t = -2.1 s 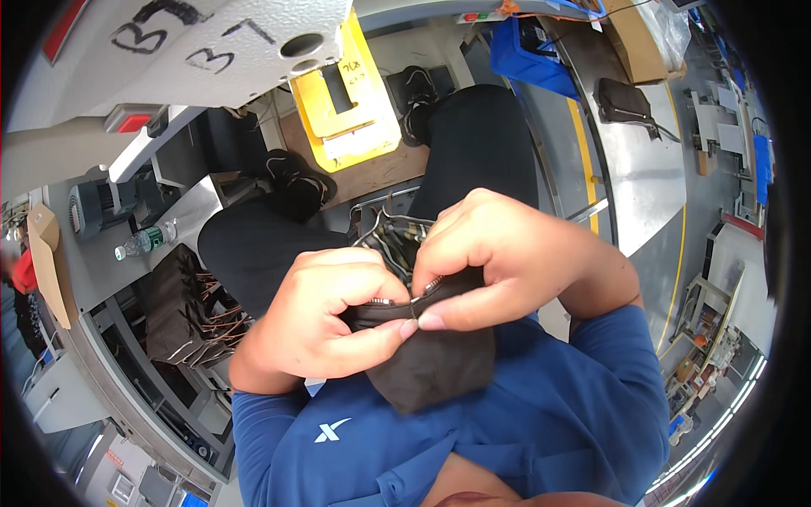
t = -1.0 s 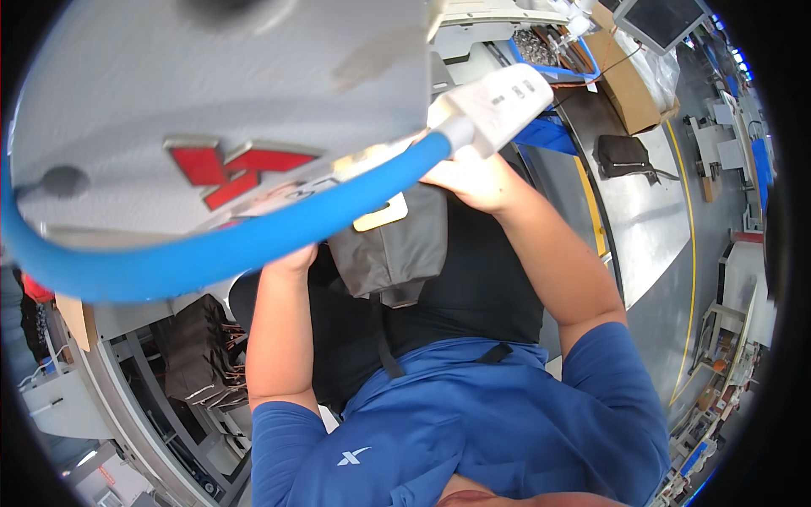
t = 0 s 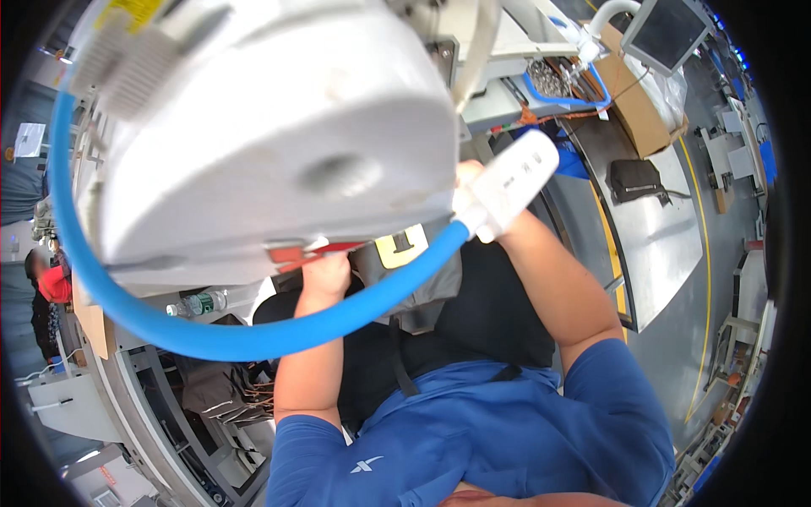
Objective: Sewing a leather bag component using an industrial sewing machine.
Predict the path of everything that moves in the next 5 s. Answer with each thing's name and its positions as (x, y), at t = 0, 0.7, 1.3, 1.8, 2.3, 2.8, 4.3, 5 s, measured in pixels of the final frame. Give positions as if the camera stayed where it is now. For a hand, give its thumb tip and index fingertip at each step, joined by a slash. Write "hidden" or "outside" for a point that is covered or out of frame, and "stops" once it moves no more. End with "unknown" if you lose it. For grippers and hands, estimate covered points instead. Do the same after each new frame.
dark brown zippered leather pouch: (416, 281) (404, 293) (424, 287) (410, 263) (410, 268) (417, 275) (414, 263) (409, 277)
left hand: (345, 227)/(344, 213) (348, 222)/(345, 211) (365, 267)/(357, 276) (390, 291)/(373, 321) (391, 298)/(374, 322) (423, 308)/(389, 258) (330, 245)/(334, 235) (335, 260)/(344, 252)
right hand: (434, 207)/(417, 182) (419, 213)/(416, 210) (446, 232)/(458, 233) (443, 269)/(471, 289) (444, 272)/(473, 290) (442, 275)/(469, 291) (407, 217)/(416, 222) (412, 228)/(424, 228)

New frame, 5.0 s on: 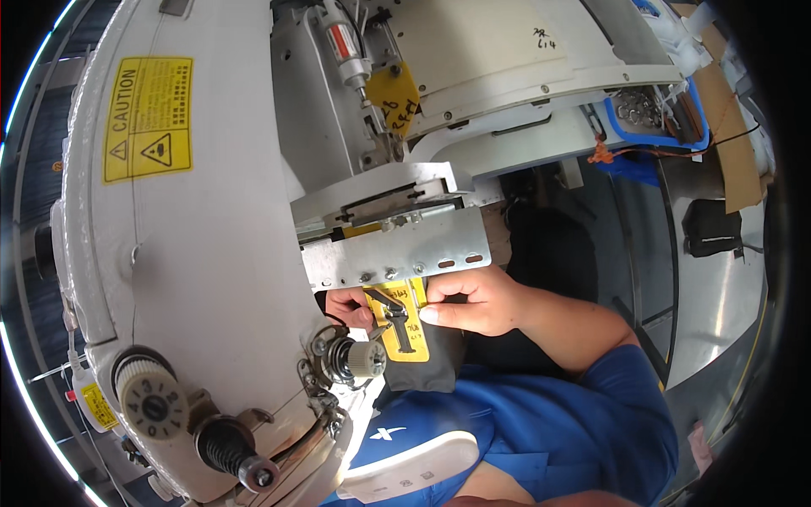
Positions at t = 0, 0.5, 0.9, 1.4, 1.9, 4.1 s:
right hand: (426, 318)/(443, 312) (424, 318)/(440, 312) (422, 317)/(442, 311) (422, 315)/(440, 310) (421, 314)/(436, 310) (445, 286)/(454, 273)

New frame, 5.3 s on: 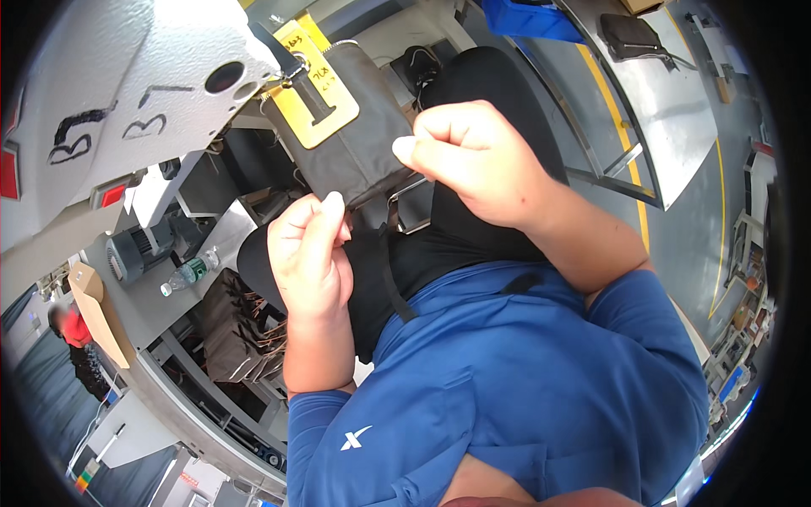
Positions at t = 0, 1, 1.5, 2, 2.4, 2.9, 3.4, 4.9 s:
dark brown zippered leather pouch: (345, 137) (366, 133) (392, 122) (358, 136) (380, 119) (411, 133) (380, 108) (277, 116)
left hand: (327, 199)/(333, 231) (391, 178)/(329, 133) (425, 164)/(328, 104) (344, 184)/(312, 185) (271, 114)/(295, 101) (368, 155)/(384, 142) (264, 229)/(288, 205) (298, 145)/(288, 134)
right hand: (401, 148)/(441, 175) (420, 124)/(450, 165) (446, 100)/(467, 144) (435, 133)/(464, 162) (392, 16)/(374, 37) (396, 114)/(377, 120) (550, 73)/(432, 40) (372, 115)/(353, 65)

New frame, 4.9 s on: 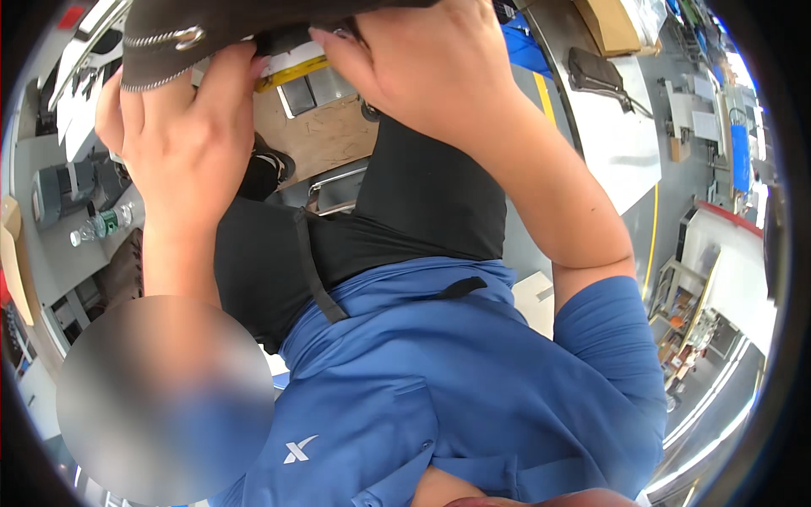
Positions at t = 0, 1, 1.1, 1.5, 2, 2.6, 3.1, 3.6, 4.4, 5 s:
dark brown zippered leather pouch: (241, 19) (195, 18) (197, 13) (213, 27) (217, 22) (199, 24) (193, 33) (200, 27) (329, 90) (296, 74)
left hand: (246, 59)/(242, 43) (223, 69)/(221, 63) (241, 63)/(232, 54) (234, 68)/(234, 49) (224, 63)/(221, 56) (242, 62)/(221, 59) (245, 63)/(225, 61) (242, 70)/(228, 63) (138, 184)/(139, 122) (269, 141)/(240, 73)
right hand: (332, 37)/outside (334, 37)/(321, 12) (336, 43)/(325, 17) (329, 36)/outside (332, 49)/(322, 3) (323, 45)/outside (333, 52)/(321, 12) (341, 56)/(335, 30) (493, 38)/(453, 9) (346, 106)/(325, 49)

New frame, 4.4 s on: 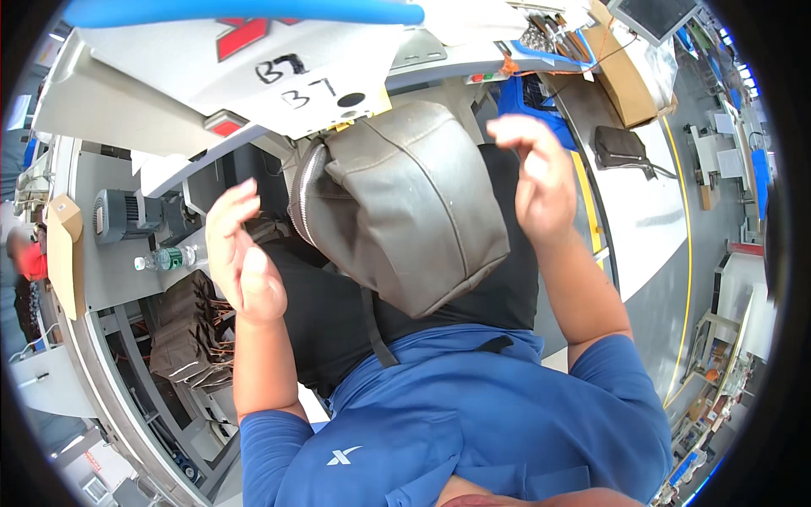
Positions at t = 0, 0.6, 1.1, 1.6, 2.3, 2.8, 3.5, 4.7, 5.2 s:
dark brown zippered leather pouch: (403, 203) (379, 187) (381, 181) (386, 192) (387, 193) (384, 188) (379, 186) stops
left hand: (258, 254)/(254, 203) (356, 235)/(335, 179) (361, 212)/(341, 248) (374, 217)/(346, 257) (366, 216)/(345, 255) (367, 223)/(344, 241) (393, 239)/(383, 214) (345, 207)/(329, 238) (340, 206)/(329, 234)
right hand: (520, 164)/(492, 137) (417, 220)/(405, 180) (403, 114)/(396, 106) (397, 111)/(379, 86) (391, 117)/(378, 89) (407, 102)/(406, 100) (416, 193)/(443, 209) (401, 169)/(436, 190) (402, 170)/(436, 188)

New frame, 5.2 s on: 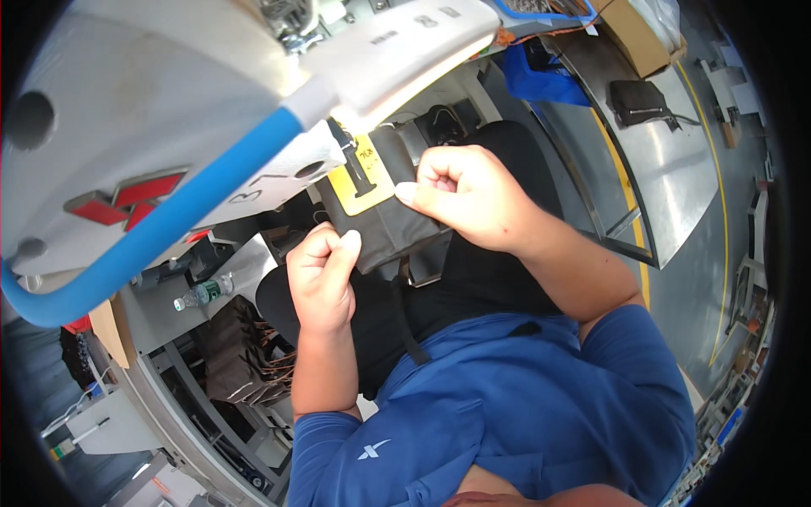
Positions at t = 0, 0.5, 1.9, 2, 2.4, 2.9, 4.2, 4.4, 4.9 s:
dark brown zippered leather pouch: (383, 203) (391, 214) (374, 211) (373, 209) (363, 212) (357, 203) (379, 195) (383, 197) (387, 199)
left hand: (349, 237)/(344, 266) (346, 214)/(327, 244) (388, 253)/(363, 240) (387, 253)/(361, 240) (394, 251)/(367, 242) (394, 249)/(390, 255) (390, 264)/(389, 270) stops
right hand: (403, 192)/(443, 203) (410, 156)/(437, 154) (434, 224)/(428, 204) (431, 225)/(423, 203) (427, 232)/(397, 208) (441, 219)/(399, 201) (462, 202)/(428, 196) (457, 201)/(418, 195) (460, 215)/(417, 204)

